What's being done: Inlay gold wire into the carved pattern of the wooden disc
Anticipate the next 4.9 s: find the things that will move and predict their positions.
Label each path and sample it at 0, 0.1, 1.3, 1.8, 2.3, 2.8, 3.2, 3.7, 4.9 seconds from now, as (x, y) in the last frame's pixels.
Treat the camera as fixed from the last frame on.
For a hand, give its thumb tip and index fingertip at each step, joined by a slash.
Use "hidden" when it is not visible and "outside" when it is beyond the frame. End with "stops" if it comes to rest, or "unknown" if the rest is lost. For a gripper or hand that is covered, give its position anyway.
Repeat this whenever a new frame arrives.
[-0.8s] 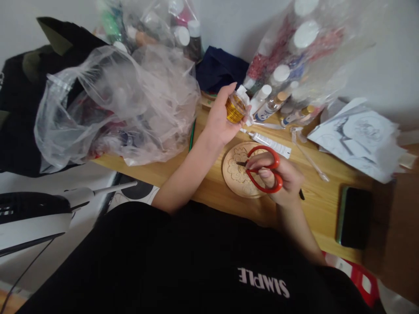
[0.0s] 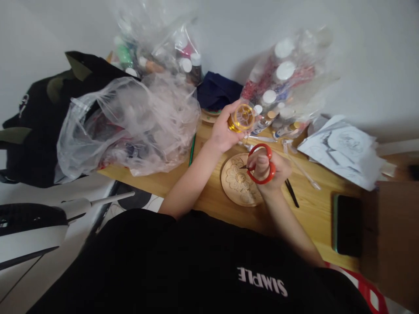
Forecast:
clear spool of gold wire: (242, 119) (238, 117) hidden hidden hidden (228, 120) (225, 166) (205, 168) hidden
red-handled scissors: (259, 164) (261, 162) (348, 202) (322, 204) (312, 196) (317, 204) (241, 194) (258, 180) (262, 142)
right hand: (258, 156)/(249, 168) (263, 154)/(252, 167) (359, 183)/(334, 188) (312, 199)/(320, 206) (304, 194)/(311, 200) (301, 193)/(294, 193) (237, 191)/(242, 196) (257, 177)/(260, 185) (257, 140)/(264, 148)

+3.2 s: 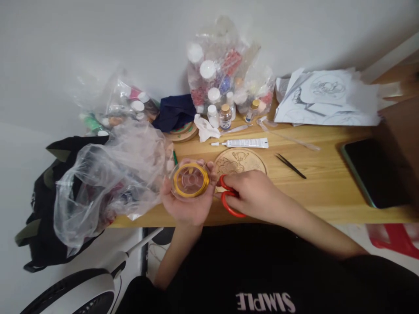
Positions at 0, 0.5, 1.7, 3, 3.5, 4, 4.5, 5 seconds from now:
red-handled scissors: (230, 195) (244, 173) (231, 136) (221, 142) (221, 141) stops
left hand: (168, 171)/(192, 164) (181, 189)/(179, 178) (205, 150)/(211, 154) (206, 151)/(213, 157) (205, 151)/(213, 156) (206, 150)/(212, 154) stops
right hand: (225, 194)/(232, 197) (241, 171)/(248, 177) (227, 136)/(236, 140) (219, 140)/(218, 146) (219, 136)/(218, 144) stops

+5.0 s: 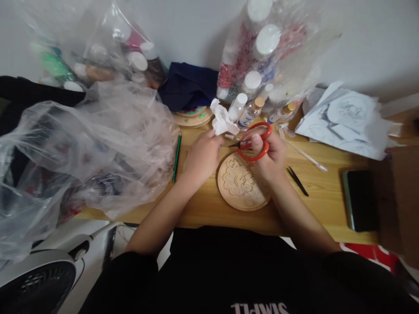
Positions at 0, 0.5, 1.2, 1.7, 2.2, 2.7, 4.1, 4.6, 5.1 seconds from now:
red-handled scissors: (253, 142) (253, 142) (253, 142) (252, 141) (252, 140) (257, 137) (329, 196) (339, 197) (341, 199)
large translucent plastic bag: (90, 154) (90, 154) (90, 154) (90, 154) (90, 154) (90, 154) (90, 154) (90, 154) (74, 164)
left hand: (215, 146)/(223, 149) (215, 146)/(222, 149) (215, 146)/(221, 148) (230, 143)/(232, 145) (233, 143)/(234, 144) (230, 144)/(234, 145) (207, 181)/(182, 148) (168, 159)/(154, 138) (139, 156)/(139, 154)
right hand: (252, 137)/(244, 144) (253, 137)/(244, 145) (251, 136)/(243, 145) (251, 133)/(241, 144) (246, 128)/(238, 143) (258, 124)/(244, 140) (312, 187)/(325, 194) (325, 189)/(333, 194) (310, 171)/(306, 172)

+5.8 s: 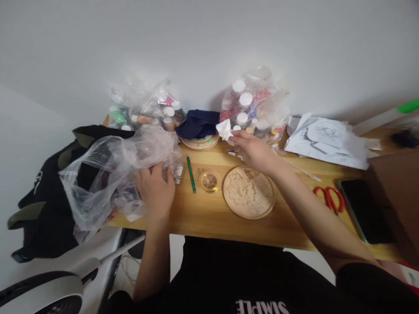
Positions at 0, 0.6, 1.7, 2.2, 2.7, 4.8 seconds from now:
clear spool of gold wire: (209, 181) (209, 181) (247, 158) (235, 174) (207, 186) (202, 185)
crumpled white tissue: (225, 131) (226, 133) (219, 145) stops
large translucent plastic bag: (122, 176) (126, 177) (125, 175) (123, 170) (113, 175) hidden
left hand: (168, 171)/(167, 165) (152, 177)/(155, 166) (147, 176)/(151, 167) (128, 168)/(135, 166) (91, 166)/(103, 162) unknown
right hand: (240, 147)/(225, 140) (236, 151)/(227, 148) (246, 170)/(242, 144) (234, 187)/(226, 162) (212, 196)/(203, 180) (256, 158)/(250, 151)

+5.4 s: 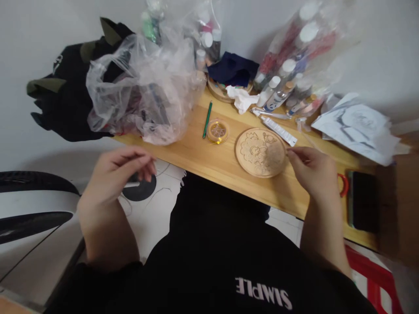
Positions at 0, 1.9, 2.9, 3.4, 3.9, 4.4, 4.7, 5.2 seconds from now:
crumpled white tissue: (242, 99) (242, 99) (231, 74) (207, 9) (236, 104) (236, 104) (239, 110) (219, 102)
large translucent plastic bag: (144, 92) (144, 92) (144, 92) (144, 92) (152, 80) (150, 84) (150, 84) (139, 79)
white glue tube: (277, 129) (277, 129) (286, 134) (288, 136) stops
left hand: (151, 157)/(157, 159) (192, 190)/(188, 202) (231, 74)/(231, 61) (225, 72)/(243, 40) (192, 93)/(192, 81) (231, 99)/(227, 90) (247, 118)/(241, 119) (199, 83)/(200, 71)
right hand: (288, 153)/(284, 152) (294, 160)/(287, 158) (278, 134)/(276, 134) (278, 132)/(274, 131) (279, 134)/(275, 131) (281, 133)/(277, 130) (290, 115)/(284, 114) (232, 109)/(223, 106)

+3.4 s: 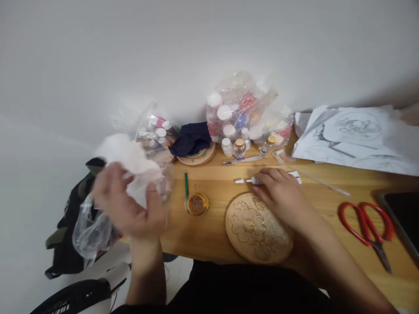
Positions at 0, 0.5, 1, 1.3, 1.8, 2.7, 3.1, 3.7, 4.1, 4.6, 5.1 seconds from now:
clear spool of gold wire: (197, 204) (197, 204) (197, 204) (197, 204) (197, 204) (200, 207) (197, 213) (206, 203) stops
crumpled white tissue: (130, 159) (202, 175) (202, 175) (208, 178) (189, 175) (203, 171) stops
large translucent plastic bag: (108, 218) (122, 200) (123, 202) (123, 202) (114, 201) (123, 196) stops
thin piece of gold wire: hidden hidden hidden hidden hidden hidden hidden hidden hidden (240, 170) (251, 237)
left hand: (166, 185)/(164, 164) (158, 189)/(157, 177) (192, 182)/(188, 169) (214, 190)/(213, 185) (162, 176)/(161, 164) (129, 202)/(124, 189) (119, 233)/(116, 227) (184, 216)/(187, 206) (186, 217)/(188, 207) (191, 218)/(195, 208) (248, 244)/(256, 244)
right hand: (255, 185)/(254, 180) (257, 188)/(254, 181) (257, 187)/(255, 180) (251, 179)/(248, 175) (200, 182)/(193, 179) (205, 211)/(195, 202) (198, 220)/(196, 206) (225, 177)/(231, 170) (225, 173)/(232, 165) (242, 174)/(243, 173) (248, 233)/(251, 236)

